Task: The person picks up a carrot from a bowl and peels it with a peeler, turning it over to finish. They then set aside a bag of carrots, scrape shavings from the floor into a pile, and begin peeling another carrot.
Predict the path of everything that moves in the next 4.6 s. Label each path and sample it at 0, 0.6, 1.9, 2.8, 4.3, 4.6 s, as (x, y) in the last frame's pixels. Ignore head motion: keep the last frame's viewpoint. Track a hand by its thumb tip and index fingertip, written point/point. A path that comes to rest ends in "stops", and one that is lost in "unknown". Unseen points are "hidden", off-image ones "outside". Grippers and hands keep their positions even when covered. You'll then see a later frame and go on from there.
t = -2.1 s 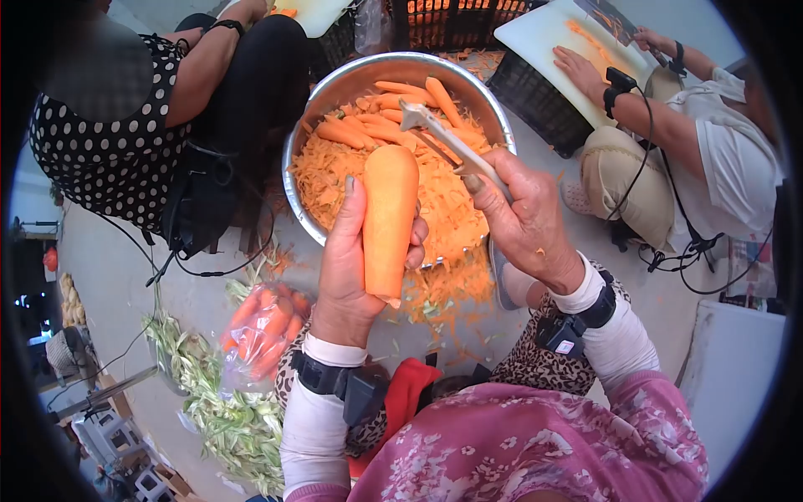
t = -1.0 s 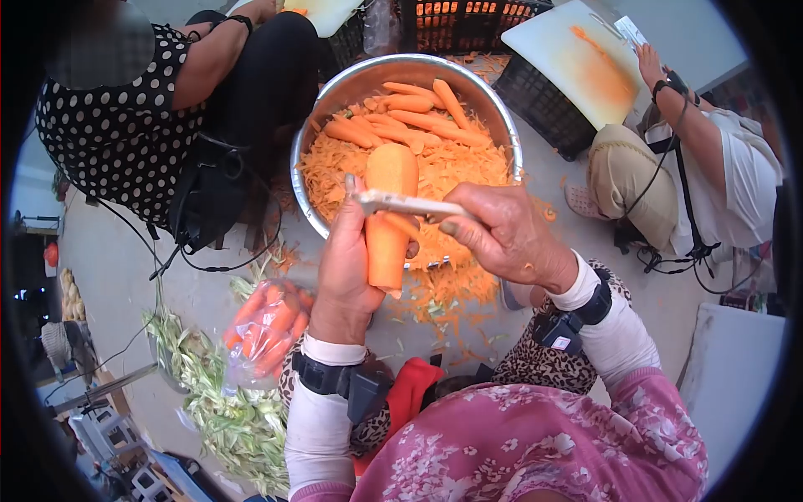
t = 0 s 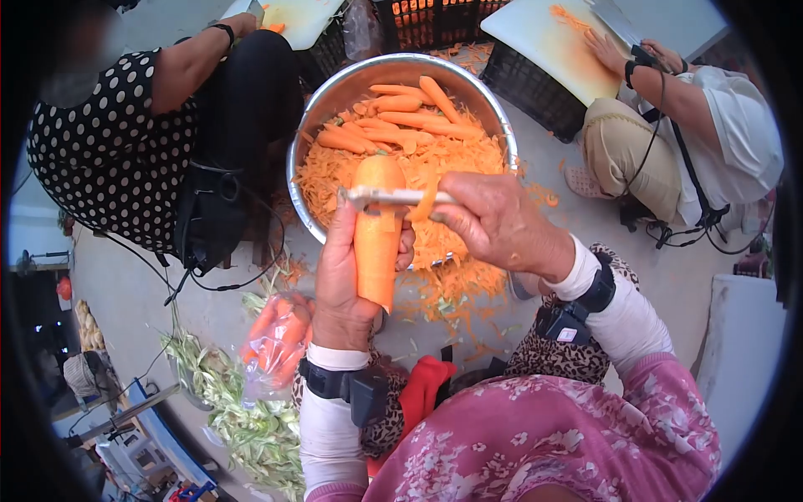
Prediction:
large peeled carrot: (378, 232) (365, 230) (387, 257) (381, 248) (366, 241) (382, 257)
white vegetable peeler: (401, 197) (406, 187) (431, 165) (428, 163) (391, 230) (432, 166)
left hand: (329, 193)/(388, 193) (312, 198)/(376, 193) (333, 219)/(408, 213) (332, 208)/(402, 204) (318, 199)/(371, 188) (333, 213)/(399, 205)
right hand: (437, 218)/(452, 207) (439, 209)/(459, 204) (454, 179)/(471, 183) (466, 181)/(472, 183) (429, 246)/(444, 234) (455, 183)/(465, 183)

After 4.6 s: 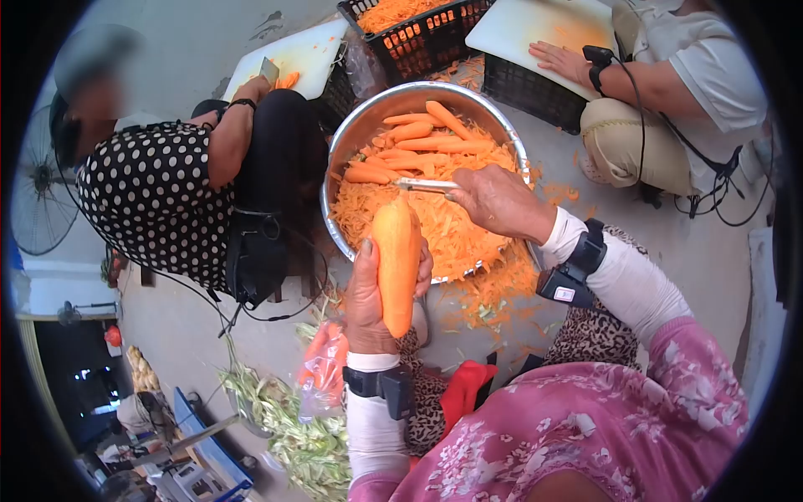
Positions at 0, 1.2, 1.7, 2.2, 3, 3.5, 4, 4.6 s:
large peeled carrot: (397, 265) (380, 272) (370, 272) (381, 274) (391, 257) (386, 262) (385, 260) (393, 263)
white vegetable peeler: (432, 186) (398, 226) (405, 196) (419, 182) (429, 170) (412, 206) (406, 249) (445, 173)
left hand: (353, 235)/(405, 222) (338, 239)/(385, 232) (328, 244)/(377, 234) (336, 242)/(390, 233) (346, 230)/(398, 220) (347, 233)/(394, 222) (339, 231)/(389, 221) (350, 233)/(405, 226)
right hand: (452, 196)/(463, 194) (415, 247)/(437, 236) (424, 214)/(441, 214) (436, 196)/(453, 197) (448, 193)/(461, 194) (437, 223)/(456, 216) (431, 263)/(449, 250) (461, 190)/(475, 189)

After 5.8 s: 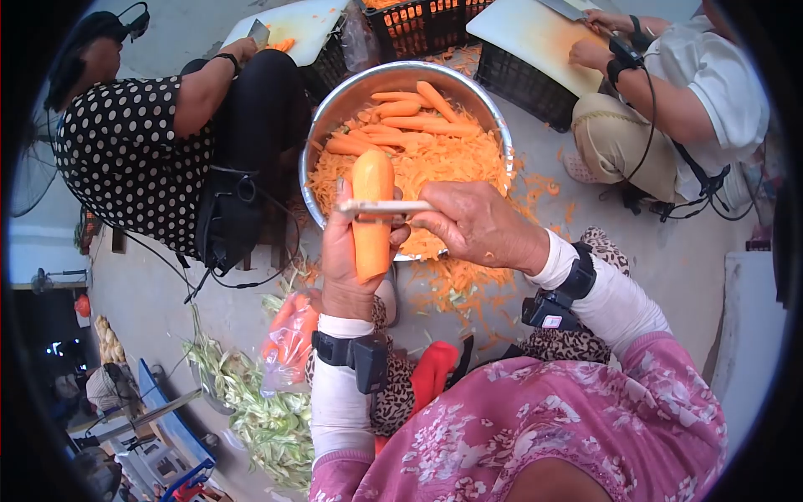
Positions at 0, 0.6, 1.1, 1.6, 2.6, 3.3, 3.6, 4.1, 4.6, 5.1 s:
white vegetable peeler: (394, 207) (386, 218) (421, 166) (390, 185) (410, 159) (424, 148) (390, 218) (425, 150) (393, 183) (422, 149)
left hand: (332, 184)/(383, 177) (319, 185)/(375, 178) (335, 192)/(396, 193) (322, 184)/(373, 183) (326, 185)/(387, 182) (329, 181)/(393, 177) (336, 181)/(387, 167) (334, 191)/(389, 174) (322, 177)/(372, 163) (333, 167)/(383, 154)
right hand: (420, 222)/(429, 209) (418, 231)/(423, 222) (445, 177)/(455, 178) (414, 215)/(428, 208) (439, 174)/(451, 176) (450, 172)/(459, 171) (423, 238)/(436, 226) (448, 163)/(459, 163) (426, 202)/(434, 199) (442, 167)/(446, 170)

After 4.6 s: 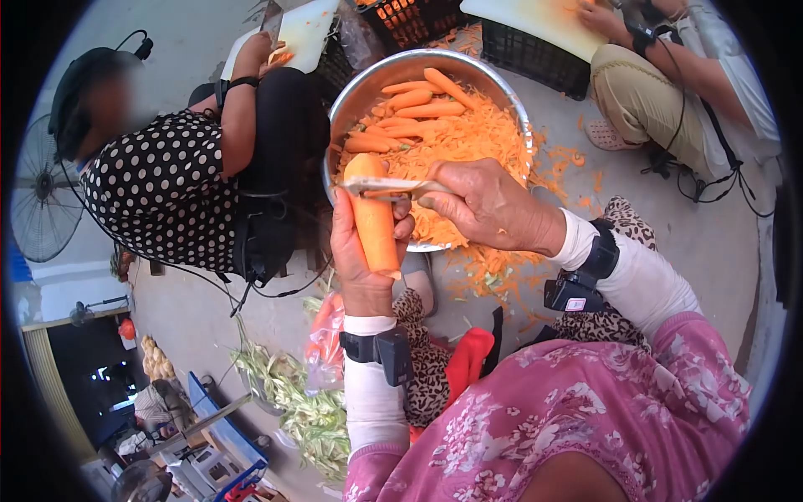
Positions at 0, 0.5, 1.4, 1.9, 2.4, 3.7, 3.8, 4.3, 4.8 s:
large peeled carrot: (373, 215) (377, 204) (385, 186) (382, 193) (376, 198) (377, 207) (381, 208) (394, 205) (393, 201)
white vegetable peeler: (395, 186) (422, 146) (431, 152) (420, 151) (421, 144) (399, 200) (397, 204) (422, 131) (404, 201)
left hand: (329, 189)/(377, 166) (337, 178)/(385, 157) (342, 162)/(386, 142) (339, 170)/(377, 151) (333, 178)/(372, 164) (331, 182)/(378, 165) (335, 182)/(383, 165) (349, 181)/(404, 167) (348, 176)/(395, 165)
right hand: (430, 200)/(439, 195) (444, 161)/(450, 163) (451, 168)/(446, 181) (453, 166)/(455, 154) (447, 162)/(458, 159) (434, 210)/(445, 196) (433, 212)/(446, 199) (448, 150)/(463, 150) (442, 209)/(449, 198)

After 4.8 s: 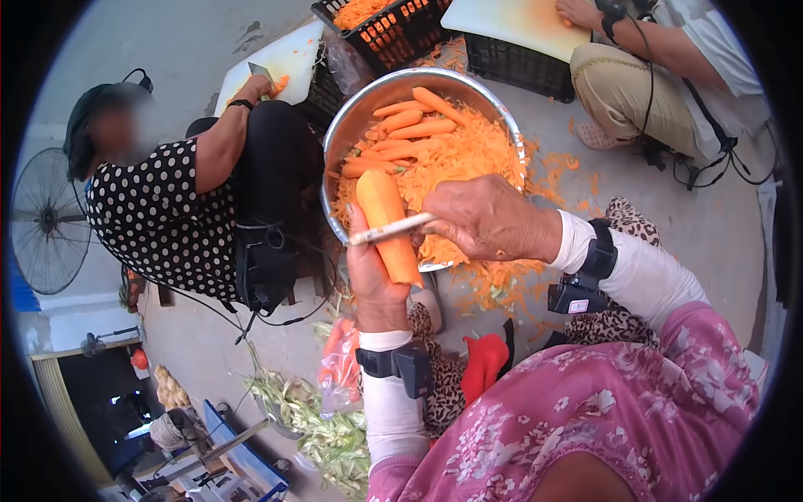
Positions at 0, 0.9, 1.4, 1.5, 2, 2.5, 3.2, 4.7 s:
large peeled carrot: (388, 227) (393, 249) (384, 237) (385, 238) (388, 239) (390, 234) (429, 241) (380, 234)
white vegetable peeler: (397, 227) (423, 152) (397, 236) (397, 236) (421, 152) (426, 148) (423, 133) (392, 235)
left hand: (342, 207)/(387, 192) (352, 219)/(405, 190) (338, 208)/(386, 190) (343, 206)/(391, 188) (348, 213)/(396, 195) (352, 201)/(396, 190) (439, 217)/(411, 196) (334, 206)/(382, 190)
right hand: (434, 232)/(440, 221) (448, 158)/(462, 156) (434, 239)/(437, 227) (435, 237)/(436, 225) (448, 168)/(462, 169) (443, 161)/(461, 163) (427, 168)/(434, 160) (430, 235)/(435, 226)

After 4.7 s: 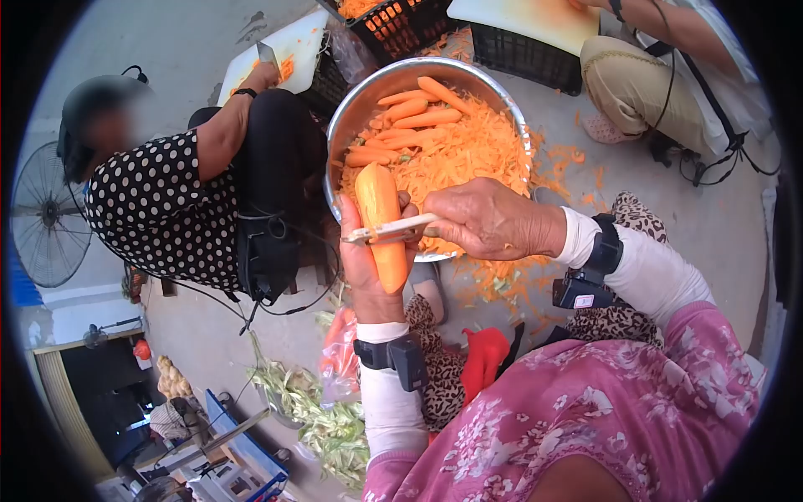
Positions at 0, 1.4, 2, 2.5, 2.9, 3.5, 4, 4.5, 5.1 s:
white vegetable peeler: (395, 227) (396, 205) (402, 156) (410, 129) (402, 162) (414, 157) (393, 206) (398, 211) (409, 158)
left hand: (336, 197)/(386, 181) (329, 202)/(379, 178) (338, 196)/(381, 178) (349, 200)/(395, 184) (344, 213)/(391, 191) (362, 190)/(352, 178) (339, 202)/(379, 186) (333, 211)/(387, 186) (333, 203)/(384, 179)
right hand: (434, 228)/(439, 219) (439, 208)/(448, 198) (437, 171)/(445, 167) (447, 144)/(457, 142) (439, 182)/(448, 173) (436, 182)/(454, 176) (428, 221)/(442, 209) (433, 221)/(445, 212) (440, 171)/(460, 170)

